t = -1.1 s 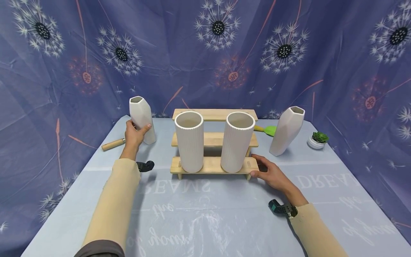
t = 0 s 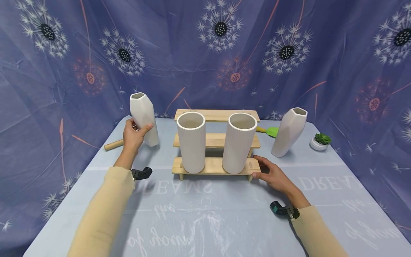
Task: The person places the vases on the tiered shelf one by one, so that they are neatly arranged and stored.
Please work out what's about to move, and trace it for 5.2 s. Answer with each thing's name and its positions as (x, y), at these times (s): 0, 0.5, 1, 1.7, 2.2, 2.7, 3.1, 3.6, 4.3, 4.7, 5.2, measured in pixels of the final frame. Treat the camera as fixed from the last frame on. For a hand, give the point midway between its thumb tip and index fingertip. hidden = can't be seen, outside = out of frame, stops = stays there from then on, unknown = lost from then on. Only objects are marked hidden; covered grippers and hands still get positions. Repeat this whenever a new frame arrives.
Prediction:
white faceted vase: (144, 119) (144, 113) (145, 102) (151, 85) (163, 79) (175, 79) (180, 81) (185, 81) (189, 82) stops
left hand: (142, 120) (143, 115) (144, 104) (151, 88) (163, 83) (175, 83) (180, 85) (185, 86) (188, 87) (188, 87) (180, 90)

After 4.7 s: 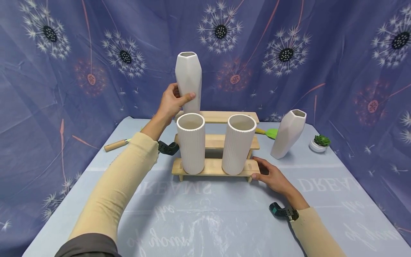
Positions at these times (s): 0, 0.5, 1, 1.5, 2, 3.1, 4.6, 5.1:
left hand: (188, 88) (180, 92) (166, 102) (163, 127) (166, 149) (177, 165) stops
right hand: (253, 167) (253, 167) (253, 167) (253, 167) (253, 167) (253, 167) (257, 165) (274, 159)

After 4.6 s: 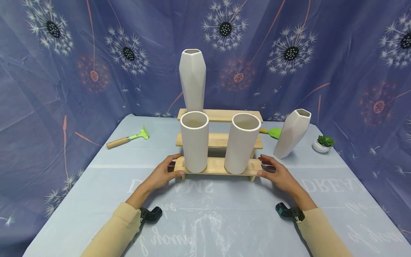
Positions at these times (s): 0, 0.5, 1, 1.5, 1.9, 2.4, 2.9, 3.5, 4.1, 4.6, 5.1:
white faceted vase: (292, 133) (292, 133) (292, 133) (292, 133) (292, 133) (291, 133) (292, 133) (292, 133) (294, 128) (296, 116) (296, 104)
right hand: (261, 165) (277, 158) (293, 152) (297, 145) (296, 140) (296, 137) (296, 135) (297, 134) (299, 129) (300, 115) (298, 104)

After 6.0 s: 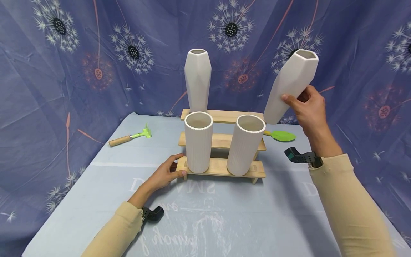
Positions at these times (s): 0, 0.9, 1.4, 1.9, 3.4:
white faceted vase: (290, 86) (264, 83) (255, 84) (251, 86) (252, 85)
right hand: (290, 88) (266, 84) (256, 85) stops

